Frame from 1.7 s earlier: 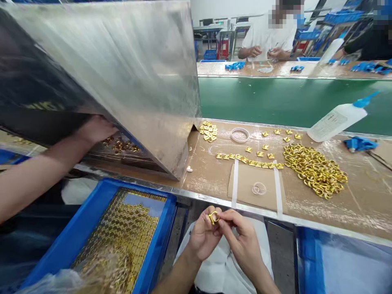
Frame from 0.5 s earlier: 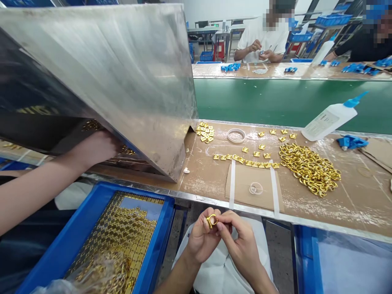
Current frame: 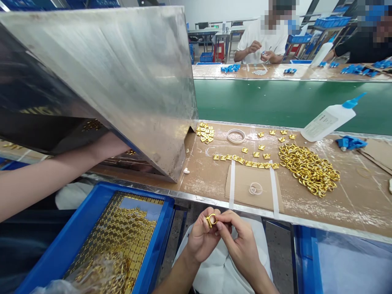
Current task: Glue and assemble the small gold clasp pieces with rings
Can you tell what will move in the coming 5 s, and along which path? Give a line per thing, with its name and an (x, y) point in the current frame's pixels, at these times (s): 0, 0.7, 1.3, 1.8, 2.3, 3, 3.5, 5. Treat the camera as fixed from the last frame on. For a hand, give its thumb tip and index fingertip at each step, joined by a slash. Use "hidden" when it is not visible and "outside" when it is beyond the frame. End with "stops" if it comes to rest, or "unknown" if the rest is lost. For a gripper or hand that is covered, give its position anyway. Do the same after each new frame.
left hand: (207, 220)/(210, 226) (206, 220)/(209, 226) (214, 227)/(212, 227) (211, 223)/(210, 226) (220, 232)/(212, 234) (222, 228)/(215, 233) (219, 225)/(212, 231) (219, 221)/(215, 230)
right hand: (217, 221)/(212, 224) (217, 221)/(212, 224) (220, 219)/(215, 221) (217, 219)/(213, 218) (225, 217)/(222, 208) (222, 222)/(218, 224) (220, 222)/(211, 221) (217, 222)/(213, 221)

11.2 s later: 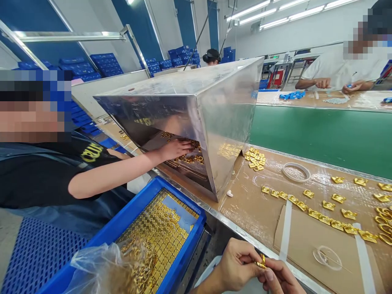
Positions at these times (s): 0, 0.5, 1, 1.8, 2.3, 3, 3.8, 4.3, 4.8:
gold clasp with ring: (262, 262) (261, 263) (262, 266) (262, 272) (262, 276) (260, 281) (257, 268) (262, 279) outside
left hand: (275, 285)/(260, 275) (275, 280)/(258, 275) (276, 284)/(262, 278) (272, 288)/(258, 281) (263, 286)/(254, 283) outside/(254, 287) (266, 282)/(251, 275) (270, 292)/(253, 284) outside

